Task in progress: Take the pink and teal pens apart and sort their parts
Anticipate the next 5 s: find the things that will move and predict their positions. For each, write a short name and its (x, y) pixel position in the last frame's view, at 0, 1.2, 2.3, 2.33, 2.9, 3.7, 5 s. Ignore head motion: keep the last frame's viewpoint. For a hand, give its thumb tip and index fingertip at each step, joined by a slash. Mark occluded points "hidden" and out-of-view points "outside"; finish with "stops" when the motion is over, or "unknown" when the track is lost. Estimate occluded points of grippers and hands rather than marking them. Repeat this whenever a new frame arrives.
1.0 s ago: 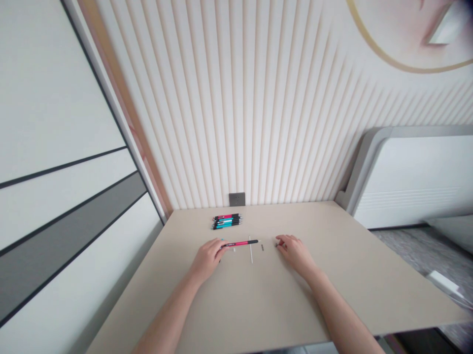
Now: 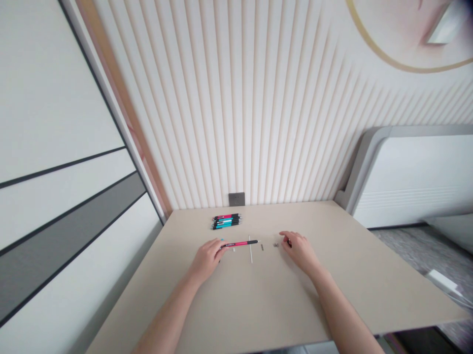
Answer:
pink pen barrel: (236, 244) (239, 249) (239, 252) stops
black pen grip: (253, 242) (258, 249) (258, 251) stops
left hand: (227, 248)/(229, 247) (230, 251)/(233, 249) (233, 256)/(234, 253) (233, 256)/(234, 253) (231, 254)/(234, 250) (234, 259)/(235, 256) (234, 258)/(236, 254)
right hand: (286, 242)/(280, 235) (267, 245)/(262, 246) (263, 249)/(264, 262) (263, 249)/(264, 262) (262, 251)/(263, 257) (265, 248)/(263, 259) (265, 249)/(265, 261)

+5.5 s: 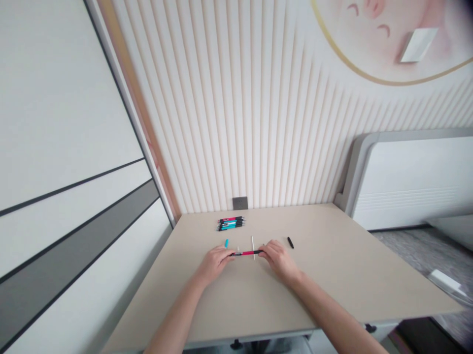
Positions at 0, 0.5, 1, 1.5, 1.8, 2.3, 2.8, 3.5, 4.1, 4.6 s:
right hand: (259, 255)/(258, 255) (262, 254)/(263, 265) (259, 258)/(258, 257) (261, 254)/(259, 257) (260, 254)/(258, 258) (259, 256)/(259, 259) (261, 254)/(258, 257) (261, 257)/(260, 258) (261, 253)/(265, 268) (260, 258)/(255, 255)

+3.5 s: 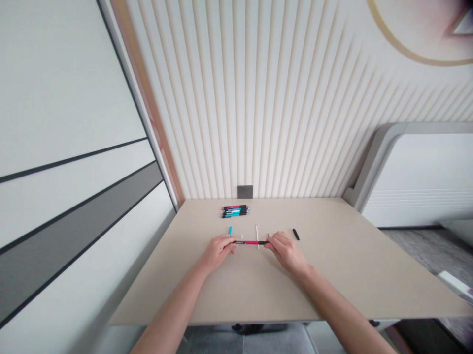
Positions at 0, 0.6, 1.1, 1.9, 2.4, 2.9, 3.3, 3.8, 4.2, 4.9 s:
left hand: (236, 244)/(240, 243) (238, 247)/(241, 243) (238, 244)/(239, 249) (238, 245)/(243, 241) (242, 246)/(242, 253) (243, 244)/(245, 236) (247, 244)/(249, 244) (247, 247)/(244, 248) (247, 250)/(247, 247) (242, 246)/(243, 244)
right hand: (266, 246)/(264, 247) (266, 242)/(270, 257) (266, 247)/(260, 243) (265, 243)/(262, 247) (267, 243)/(265, 251) (265, 244)/(260, 244) (263, 242)/(262, 259) (263, 245)/(259, 244) (262, 246)/(258, 251) (267, 242)/(265, 245)

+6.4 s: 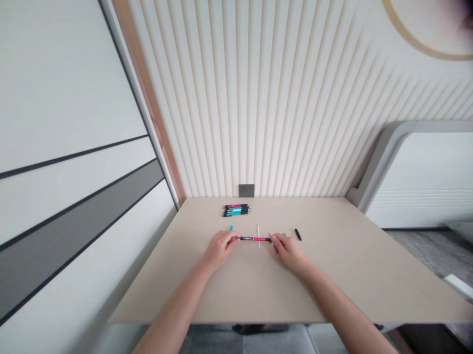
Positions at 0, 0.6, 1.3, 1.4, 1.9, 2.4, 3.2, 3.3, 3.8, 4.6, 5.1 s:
pink pen barrel: (252, 239) (250, 240) (247, 236) (243, 230) (243, 230) (247, 246) (246, 247) (247, 246) (246, 247) (217, 226) (219, 229)
black pen grip: (269, 239) (267, 241) (279, 242) (283, 240) (273, 249) hidden hidden hidden hidden hidden hidden
left hand: (238, 240)/(240, 239) (239, 241)/(241, 240) (235, 238)/(238, 237) (232, 235)/(234, 232) (232, 235)/(234, 232) (239, 246)/(240, 246) (238, 246)/(239, 247) (238, 246)/(239, 248) (240, 248)/(241, 248) (214, 230)/(216, 228) (214, 236)/(214, 237)
right hand: (273, 237)/(277, 250) (270, 242)/(267, 243) (272, 240)/(270, 246) (275, 238)/(273, 244) (272, 247)/(271, 250) (259, 253)/(258, 255) (259, 254)/(260, 257) (259, 254)/(261, 257) (259, 254)/(259, 256) (262, 251)/(258, 253) (261, 244)/(256, 246)

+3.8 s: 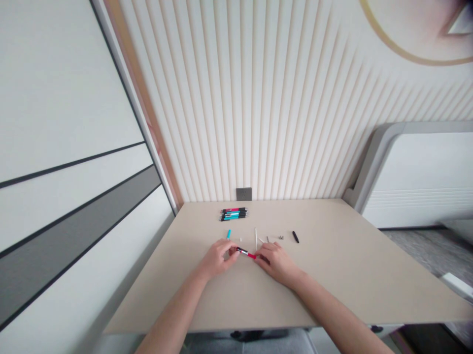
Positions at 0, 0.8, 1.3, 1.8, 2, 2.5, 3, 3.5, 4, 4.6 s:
pink pen barrel: (244, 252) (215, 231) (216, 234) (217, 236) (218, 236) (220, 238) (222, 236) stops
small white clicker piece: hidden (256, 252) (254, 246) (242, 238) (242, 238) hidden hidden hidden hidden (243, 239)
left hand: (237, 252)/(238, 253) (212, 235)/(214, 233) (212, 241)/(212, 243) (214, 242)/(214, 240) (216, 243)/(218, 240) (224, 244)/(225, 242) (227, 251)/(229, 244) (229, 250)/(232, 241) stops
right hand: (257, 258)/(257, 260) (260, 255)/(256, 257) (258, 248)/(254, 250) (248, 240)/(242, 237) (247, 241)/(242, 241) (247, 240)/(244, 243) (248, 238)/(244, 240) (247, 241)/(244, 243) (245, 239)/(240, 237) (259, 237)/(254, 236)

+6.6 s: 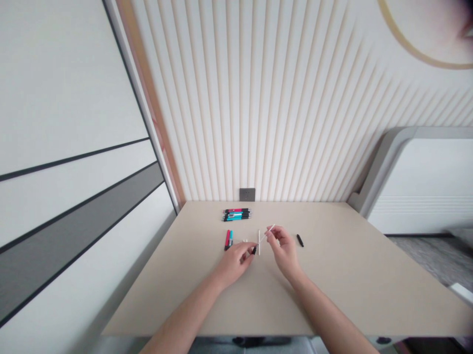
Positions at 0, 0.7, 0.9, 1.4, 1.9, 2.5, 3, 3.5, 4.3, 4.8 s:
white ink refill: (270, 230) (266, 238) (263, 246) (264, 239) stops
small metal spring: (256, 245) (251, 239) (251, 239) (251, 239) (252, 240) (252, 240) (253, 241) (255, 244) (273, 242) (273, 242)
right hand: (269, 233)/(268, 232) (268, 241)/(264, 242) (268, 247)/(262, 248) (257, 254)/(255, 250) (260, 252)/(257, 254) (262, 259)/(257, 261) (263, 254)/(256, 256) (259, 248)/(254, 246) (278, 243)/(274, 245) (278, 244)/(272, 244)

